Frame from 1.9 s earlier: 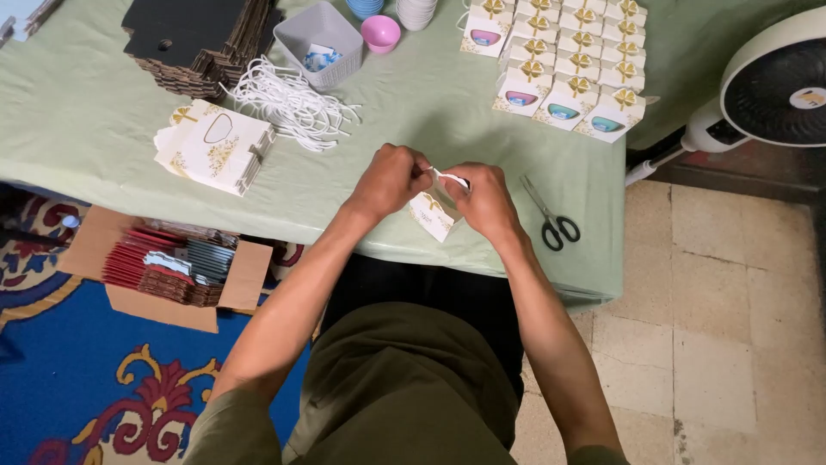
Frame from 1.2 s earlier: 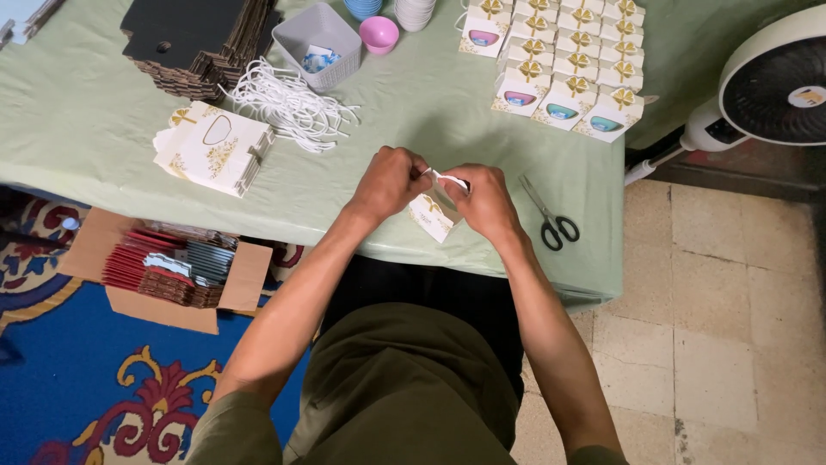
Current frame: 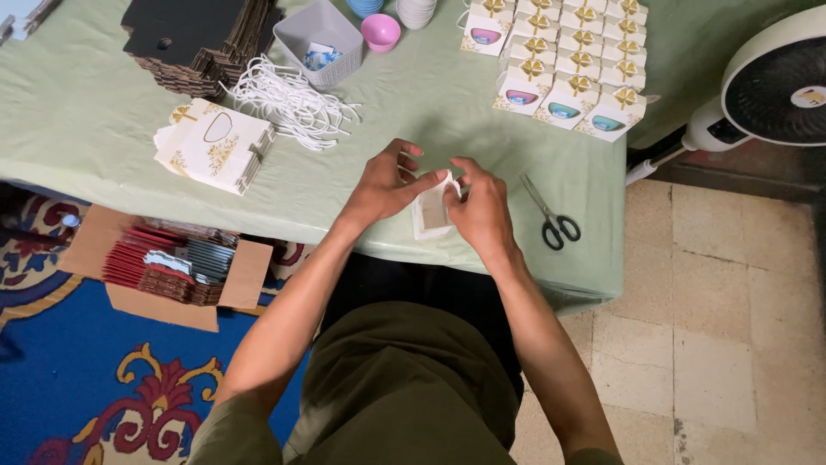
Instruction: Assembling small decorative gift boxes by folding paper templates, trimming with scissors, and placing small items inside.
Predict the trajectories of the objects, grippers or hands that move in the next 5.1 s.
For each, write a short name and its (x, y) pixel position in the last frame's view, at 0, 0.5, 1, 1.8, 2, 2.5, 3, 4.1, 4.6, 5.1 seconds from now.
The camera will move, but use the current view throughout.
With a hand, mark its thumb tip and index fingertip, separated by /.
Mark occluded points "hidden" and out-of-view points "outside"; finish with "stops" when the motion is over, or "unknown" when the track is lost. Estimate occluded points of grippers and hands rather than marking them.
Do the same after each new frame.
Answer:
white and gold paper gift box: (434, 208) (427, 211) (427, 209) (434, 195) stops
left hand: (442, 174)/(417, 157) (424, 182)/(429, 171) (416, 186)/(418, 180) (424, 182)/(403, 169) (415, 182)/(401, 167) (408, 182)/(400, 174) (408, 187)/(399, 194) (429, 174)/(399, 185) (417, 183)/(406, 167) (411, 179)/(403, 164)
right hand: (451, 187)/(453, 164) (447, 185)/(447, 180) (446, 181)/(444, 178) (461, 189)/(463, 183) (456, 183)/(462, 186) (467, 185)/(466, 189) (470, 192)/(475, 199) (452, 184)/(476, 164) (454, 183)/(456, 184) (459, 183)/(458, 195)

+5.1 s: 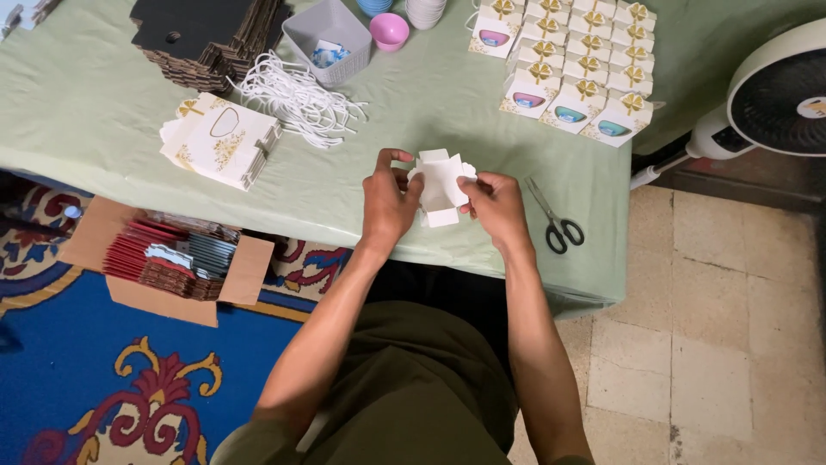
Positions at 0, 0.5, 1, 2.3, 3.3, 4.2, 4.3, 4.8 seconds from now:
white and gold paper gift box: (440, 189) (439, 188) (440, 188) (446, 184) (443, 171) stops
black-handled scissors: (555, 220) (555, 220) (555, 220) (555, 220) (536, 223) (471, 214) (472, 214) (469, 199)
left hand: (417, 178)/(409, 162) (413, 182)/(404, 177) (424, 178)/(414, 181) (442, 234)/(438, 193) (443, 173)/(424, 187) stops
right hand: (464, 184)/(463, 195) (455, 183)/(459, 186) (454, 183)/(473, 196) (514, 176)/(518, 182) (524, 198)/(526, 195) (454, 195)/(461, 189) stops

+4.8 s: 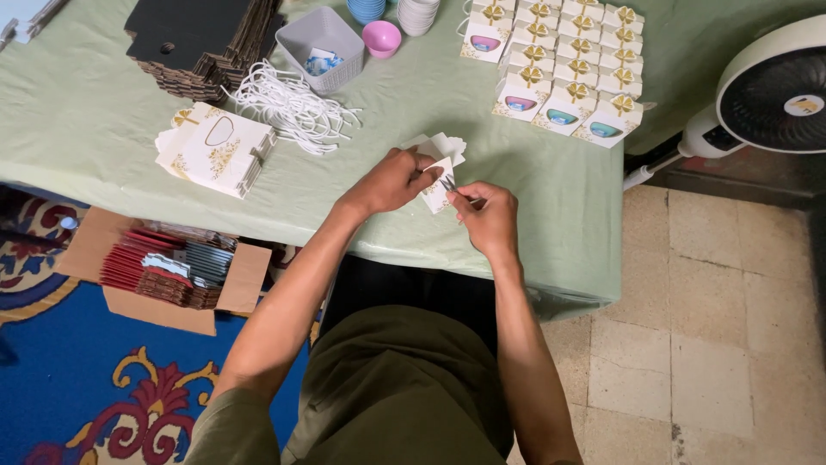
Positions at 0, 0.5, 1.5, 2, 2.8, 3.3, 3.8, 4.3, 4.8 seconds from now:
white and gold paper gift box: (436, 173) (437, 173) (440, 168) (445, 170) (442, 168) (448, 159) (439, 163) (441, 171) (435, 172)
black-handled scissors: (462, 200) (462, 200) (493, 200) (483, 187) (486, 207) (480, 209) (488, 208) (488, 217) (469, 209)
left hand: (435, 173)/(417, 190) (439, 172)/(417, 185) (430, 186)/(435, 186) (440, 148)/(441, 146) (437, 176)/(460, 156) (454, 197)/(466, 162) (466, 184)/(466, 171) (448, 165)/(456, 160) (438, 159)/(449, 154)
right hand: (451, 197)/(457, 191) (453, 197)/(456, 192) (485, 171)/(488, 171) (477, 157)/(478, 158) (485, 178)/(485, 182) (479, 182)/(479, 186) (484, 180)/(485, 182) (473, 188)/(475, 191) (451, 183)/(454, 184)

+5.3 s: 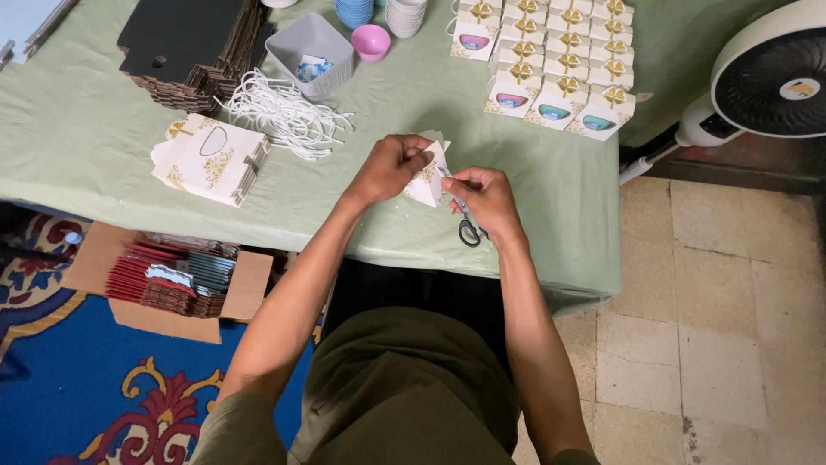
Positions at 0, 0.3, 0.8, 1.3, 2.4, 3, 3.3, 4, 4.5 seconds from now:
black-handled scissors: (462, 208) (463, 207) (462, 193) (466, 187) (463, 208) (464, 206) (468, 198) (530, 201) (554, 198)
right hand: (443, 181)/(447, 183) (444, 181)/(448, 182) (446, 179)/(449, 176) (451, 181)/(450, 177) (447, 183)/(450, 180) (447, 182)/(450, 177) (450, 184)/(457, 178) (523, 189)/(527, 187) (529, 183)/(533, 178)

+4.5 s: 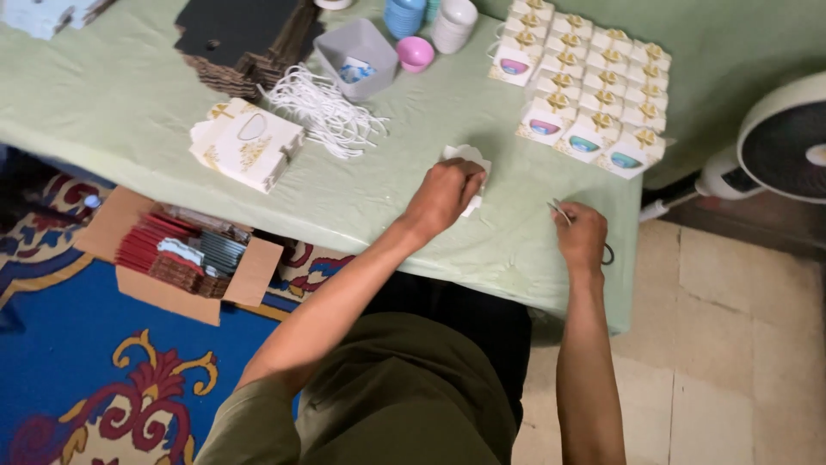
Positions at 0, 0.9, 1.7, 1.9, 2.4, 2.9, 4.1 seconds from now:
white cord: hidden hidden hidden hidden (357, 114) (365, 118) (434, 150)
left hand: (482, 175)/(484, 178) (444, 173)/(443, 166) (411, 158)/(410, 158) (357, 127)/(358, 123) (337, 108)/(344, 101) (340, 108)/(344, 112) (390, 150)/(406, 140)
right hand: (555, 211)/(560, 207) (503, 185)/(505, 184) (467, 159)/(468, 154) (394, 134)/(390, 129) (359, 115)/(357, 110) (363, 113)/(361, 110) (460, 174)/(463, 170)

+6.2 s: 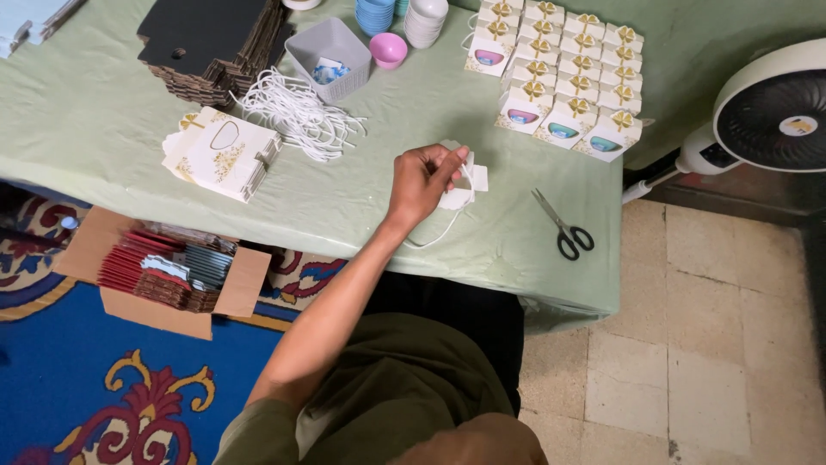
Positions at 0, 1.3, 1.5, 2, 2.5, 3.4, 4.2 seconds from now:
white and gold paper gift box: (457, 181) (457, 181) (457, 181) (443, 168) (442, 168) (451, 180) (453, 181)
white cord: (453, 222) (448, 226) (458, 219) (485, 218) (475, 218) (446, 231) (447, 231)
left hand: (465, 150)/(462, 173) (473, 162)/(465, 170) (475, 151)/(466, 166) (492, 206)/(473, 167) (478, 178)/(472, 170) (453, 172)/(455, 170) (457, 174)/(460, 170)
right hand: outside (467, 177)/(474, 165) (494, 174)/(496, 165) (507, 189)/(511, 183) (503, 195)/(509, 184) (468, 185)/(479, 167) (472, 185)/(477, 165)

